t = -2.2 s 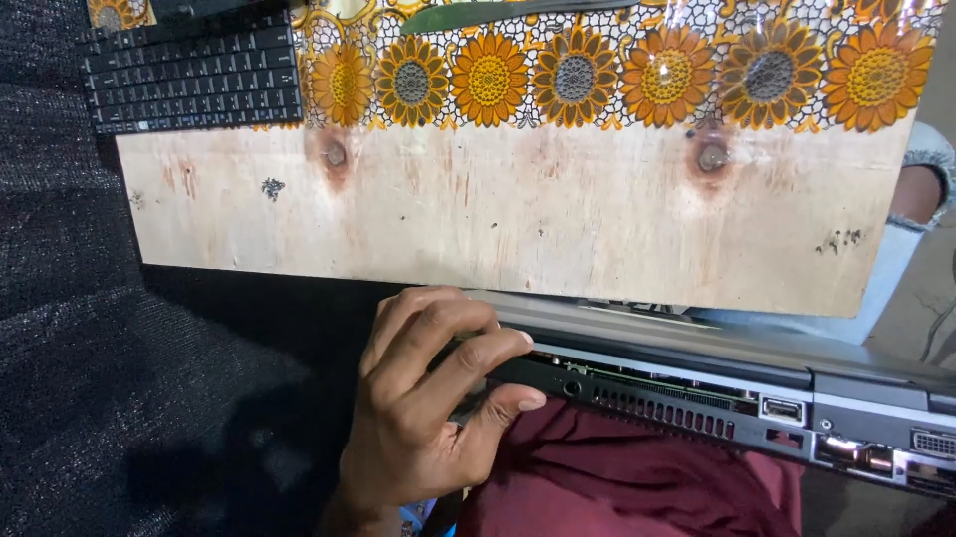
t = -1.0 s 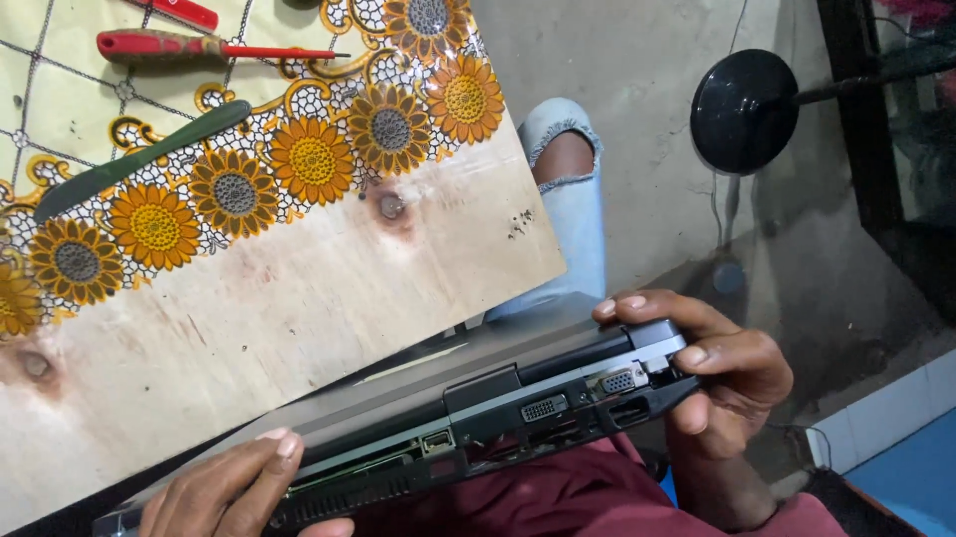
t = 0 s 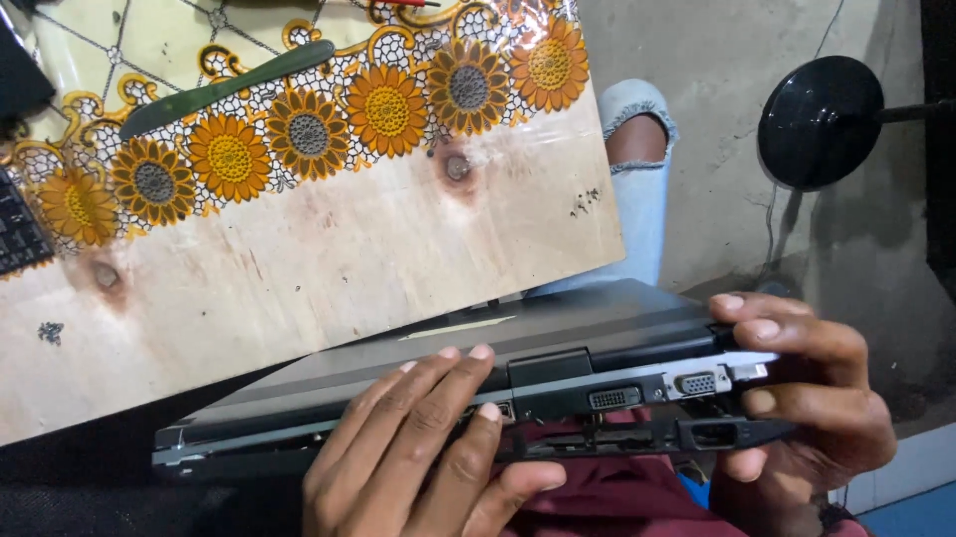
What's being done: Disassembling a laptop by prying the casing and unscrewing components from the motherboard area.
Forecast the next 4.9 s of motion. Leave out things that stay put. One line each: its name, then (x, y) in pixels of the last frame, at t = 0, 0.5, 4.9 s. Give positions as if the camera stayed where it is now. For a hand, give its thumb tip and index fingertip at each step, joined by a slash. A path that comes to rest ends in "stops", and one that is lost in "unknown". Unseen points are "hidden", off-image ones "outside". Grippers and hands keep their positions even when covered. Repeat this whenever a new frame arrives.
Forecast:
grey and black laptop: (475, 388) (468, 392) (246, 495)
left hand: (562, 467)/(504, 410) (563, 462)/(493, 428) outside/(161, 514)
right hand: (739, 462)/(768, 407) (743, 442)/(768, 395) unknown

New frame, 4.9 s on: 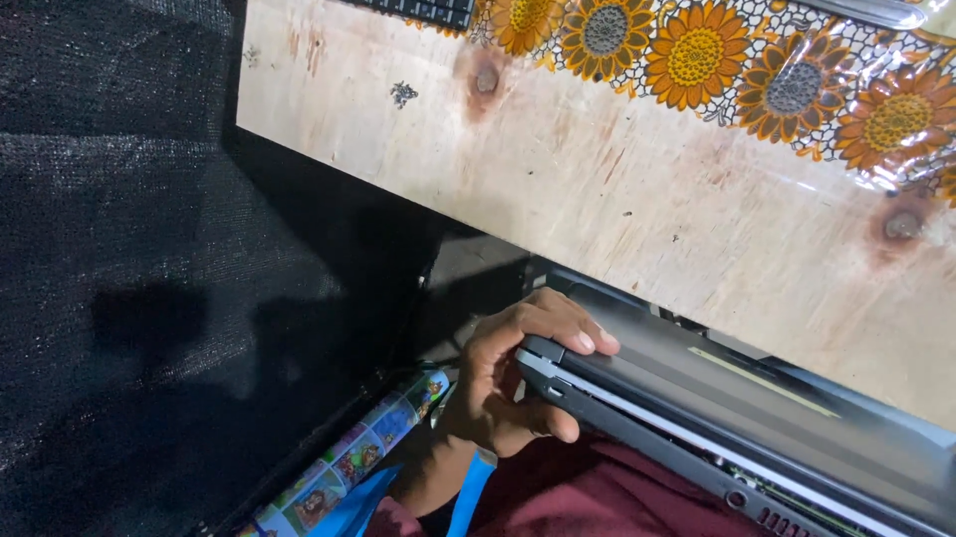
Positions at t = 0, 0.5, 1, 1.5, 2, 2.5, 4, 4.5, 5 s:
grey and black laptop: (792, 440) (836, 428) (882, 491) (904, 491) (903, 486) (875, 474) (907, 473) (899, 484) (938, 481)
left hand: (575, 439)/(586, 353) (587, 403)/(569, 330) (736, 480)/(710, 351) outside/(801, 429) outside/(890, 442) outside/(945, 465) outside/(934, 523) outside outside

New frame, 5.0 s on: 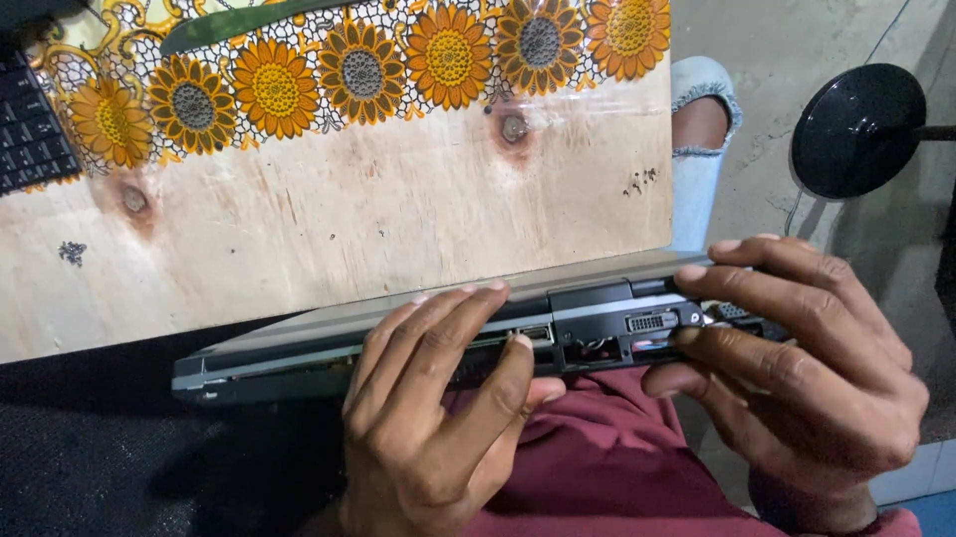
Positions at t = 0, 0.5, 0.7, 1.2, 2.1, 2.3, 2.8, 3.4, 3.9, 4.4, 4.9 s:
grey and black laptop: (500, 328) (479, 334) (486, 336) (502, 330) (522, 330) (526, 324) (516, 331) (507, 333) (508, 331) (501, 323) (499, 323)
left hand: (556, 373)/(526, 350) (547, 359)/(515, 343) (551, 361)/(530, 323) (541, 361)/(535, 316) (535, 382)/(537, 323) (536, 382)/(542, 285) (543, 394)/(529, 314) (515, 411)/(472, 367) (519, 399)/(470, 365) (507, 385)/(544, 337) (520, 387)/(550, 336)
right hand: (649, 386)/(682, 343) (590, 350)/(635, 265) (602, 344)/(625, 265) (580, 348)/(624, 262) (641, 371)/(646, 360) (645, 380)/(649, 370) (646, 407)/(646, 386) (641, 409)/(662, 401) (628, 400)/(653, 397) (630, 413)/(639, 383) (612, 391)/(630, 363)

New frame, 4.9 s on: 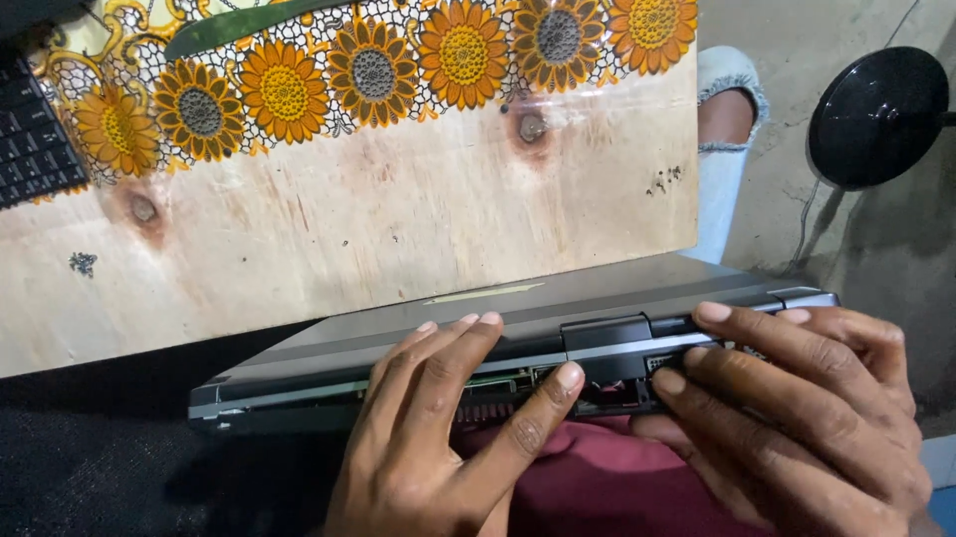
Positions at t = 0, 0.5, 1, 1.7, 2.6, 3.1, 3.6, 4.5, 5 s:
left hand: (541, 424)/(573, 371) (546, 430)/(554, 374) (559, 427)/(545, 373) (557, 419)/(521, 401) (569, 417)/(525, 388) (570, 417)/(513, 397) (570, 408)/(534, 379) (561, 409)/(539, 385) (558, 413)/(547, 383)
right hand: (638, 421)/(658, 393) (644, 421)/(666, 407) (645, 424)/(672, 415) (644, 439)/(671, 415) (710, 417)/(781, 337) (732, 419)/(785, 357) (734, 412)/(786, 357) (739, 420)/(806, 365) (736, 416)/(804, 363)

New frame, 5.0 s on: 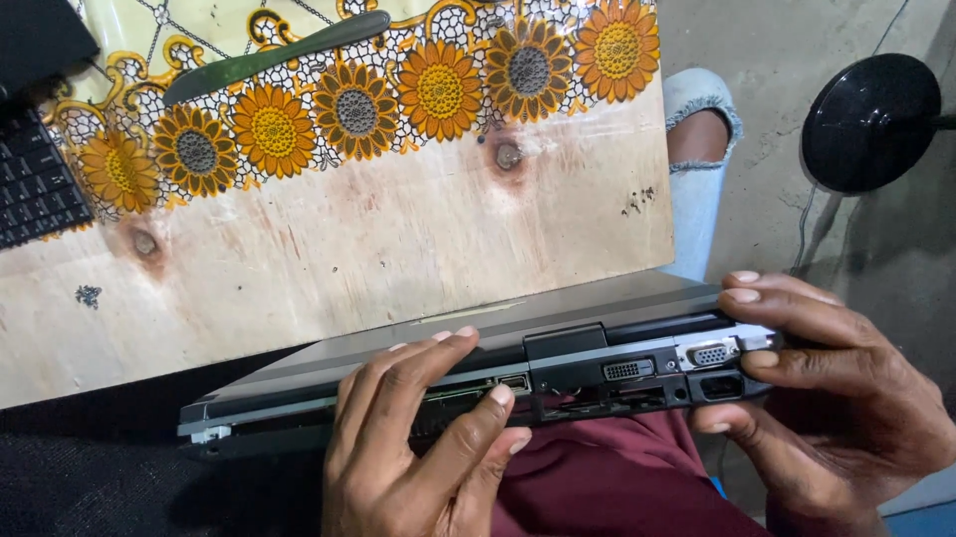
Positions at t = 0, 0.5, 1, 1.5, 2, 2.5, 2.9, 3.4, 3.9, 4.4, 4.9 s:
left hand: (524, 428)/(513, 400) (525, 421)/(517, 397) (540, 417)/(513, 381) (535, 406)/(510, 387) (536, 413)/(507, 383) (535, 417)/(504, 376) (507, 424)/(505, 375) (502, 431)/(507, 382) stops
right hand: (698, 427)/(758, 375) (698, 419)/(756, 362) (693, 407)/(737, 371) (697, 400)/(722, 364) (688, 389)/(726, 351) (691, 386)/(731, 352) (690, 387)/(746, 340) (693, 398)/(751, 359) (688, 400)/(755, 354) stops

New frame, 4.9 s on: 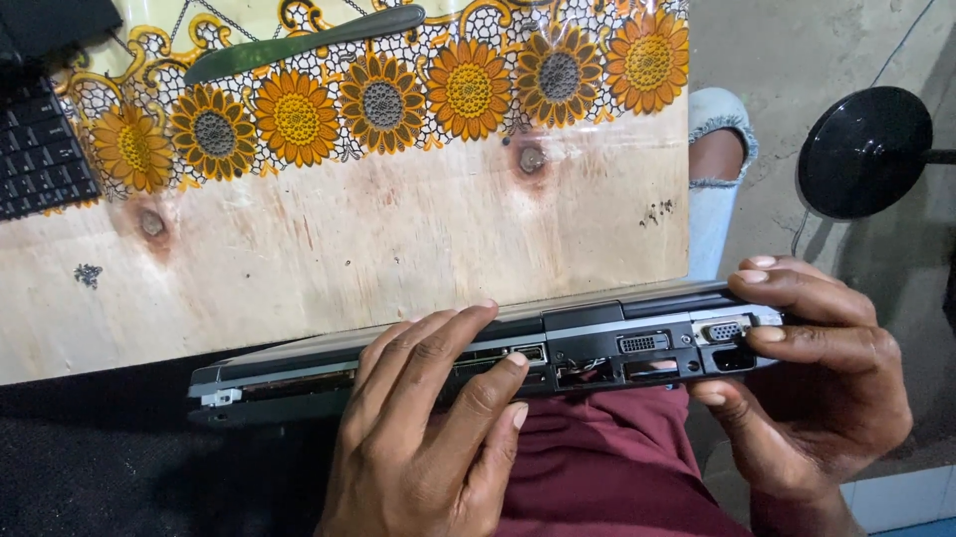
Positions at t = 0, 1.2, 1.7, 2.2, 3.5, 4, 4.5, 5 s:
grey and black laptop: (493, 358) (526, 337) (507, 374) (509, 342) (518, 360) (510, 357) (492, 370) (472, 378)
left hand: (511, 414)/(520, 367) (515, 418)/(520, 381) (508, 411)/(515, 372) (513, 408)/(529, 369) (565, 399)/(522, 313) (570, 390)/(525, 308) (581, 410)/(550, 307) (634, 409)/(604, 301)
right hand: (698, 386)/(768, 342) (774, 349)/(758, 335) unknown

